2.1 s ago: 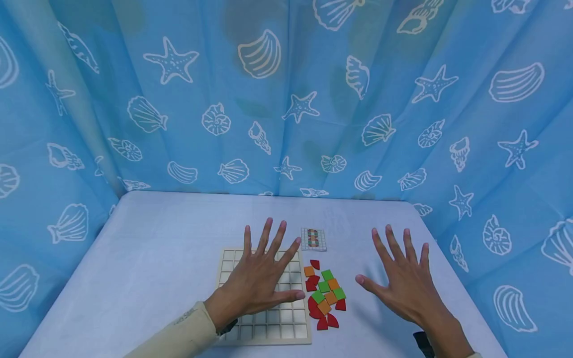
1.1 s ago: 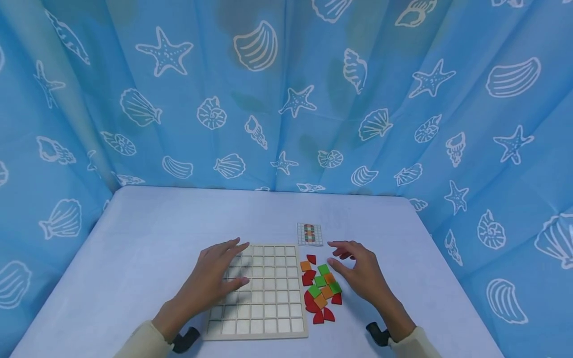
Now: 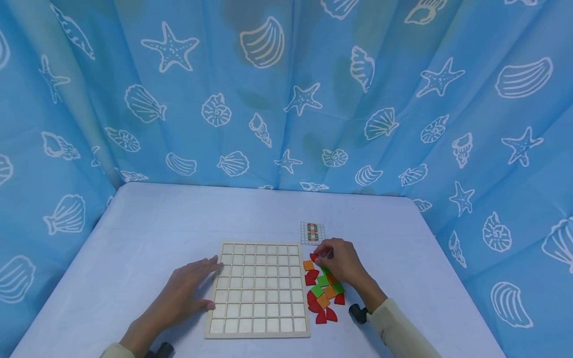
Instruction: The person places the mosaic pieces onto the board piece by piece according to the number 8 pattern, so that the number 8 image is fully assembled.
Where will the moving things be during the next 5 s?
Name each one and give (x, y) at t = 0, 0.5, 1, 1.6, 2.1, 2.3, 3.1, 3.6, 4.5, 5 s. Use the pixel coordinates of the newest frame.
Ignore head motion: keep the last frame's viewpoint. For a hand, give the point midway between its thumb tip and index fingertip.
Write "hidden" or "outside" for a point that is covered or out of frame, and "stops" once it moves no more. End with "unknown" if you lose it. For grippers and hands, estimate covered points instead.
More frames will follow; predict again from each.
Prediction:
red quarter-circle tile: (314, 257) (310, 252) (288, 249) (257, 254) (249, 260) stops
orange square tile: (309, 266) (309, 266) (309, 266) (309, 266) (309, 266) (309, 266) (309, 266) (309, 266) (307, 261) (283, 255)
right hand: (318, 256) (313, 250) (293, 246) (263, 251) (256, 255) (256, 255) (278, 251) (311, 253) (310, 257) (287, 251)

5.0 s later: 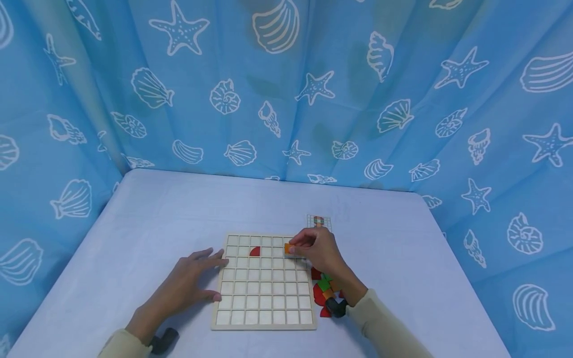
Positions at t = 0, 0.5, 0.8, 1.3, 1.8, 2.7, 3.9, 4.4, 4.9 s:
orange square tile: (289, 249) (268, 251) stops
red quarter-circle tile: (319, 267) (319, 267) (319, 267) (319, 267) (319, 267) (321, 267) (277, 251) stops
right hand: (294, 244) (276, 247) (273, 247) (279, 247) (313, 248) (321, 264) (282, 247) (285, 250) (321, 242)

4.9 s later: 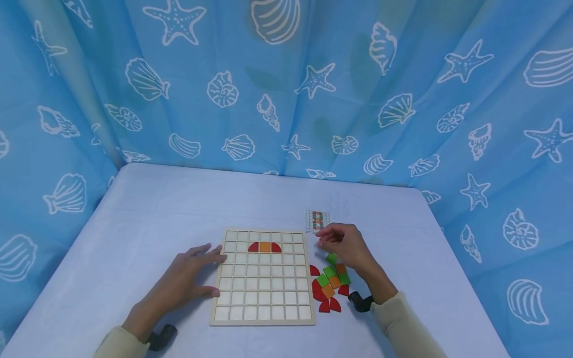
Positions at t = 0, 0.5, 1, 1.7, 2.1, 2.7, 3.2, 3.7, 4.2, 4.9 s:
green square tile: (332, 259) (332, 259) (332, 259) (295, 249) (266, 252) (252, 258) stops
green square tile: (329, 272) (329, 272) (329, 272) (329, 272) (329, 272) (329, 272) (328, 271) (326, 269) (325, 268) (312, 259)
right hand: (320, 238) (331, 250) (333, 254) (300, 245) (273, 248) (261, 254) (277, 255) (318, 257) (328, 263) (315, 255)

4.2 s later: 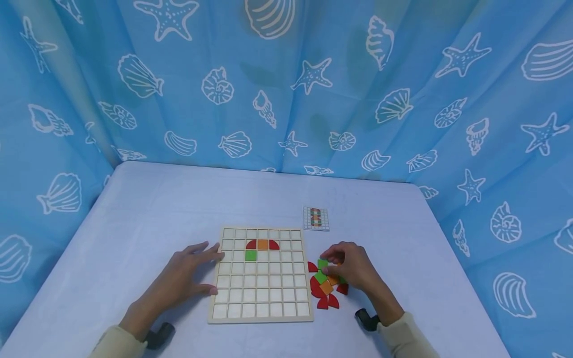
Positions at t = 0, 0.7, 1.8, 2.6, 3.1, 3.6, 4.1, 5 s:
green square tile: (322, 265) (310, 256) (272, 256) stops
red quarter-circle tile: (312, 267) (312, 267) (312, 267) (312, 267) (312, 265) (310, 262) (309, 250) (274, 251)
right hand: (325, 260) (312, 252) (278, 253) (313, 251) (314, 262) (312, 259) (312, 250) (278, 248)

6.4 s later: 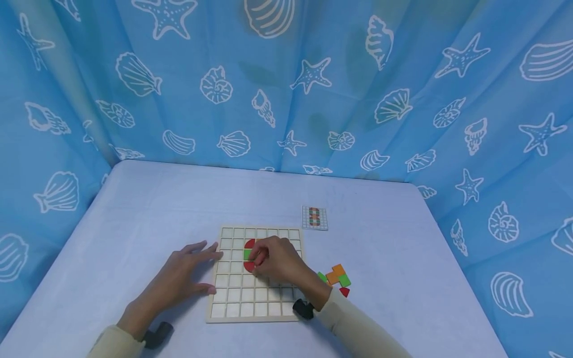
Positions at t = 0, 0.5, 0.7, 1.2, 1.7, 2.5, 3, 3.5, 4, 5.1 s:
orange square tile: (338, 271) (338, 271) (338, 271) (338, 271) (338, 269) (320, 264) (284, 265) (265, 265) stops
right hand: (258, 262) (293, 254) (310, 254) (336, 260) (338, 265) (321, 259) (287, 260) (270, 260) (267, 260) (309, 259)

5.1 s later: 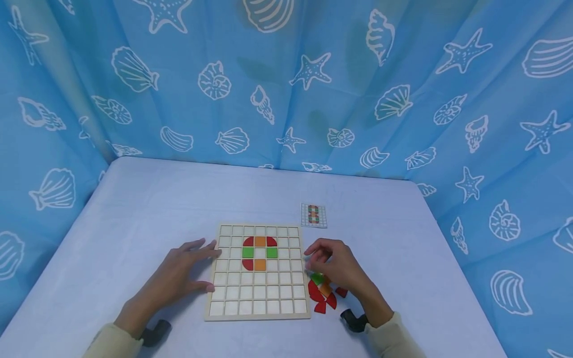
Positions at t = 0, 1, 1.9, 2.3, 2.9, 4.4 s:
red quarter-circle tile: (312, 287) (312, 286) (312, 269) (307, 263) (287, 260) (272, 264)
right hand: (308, 257) (316, 276) (317, 263) (309, 259) (291, 257) (299, 253)

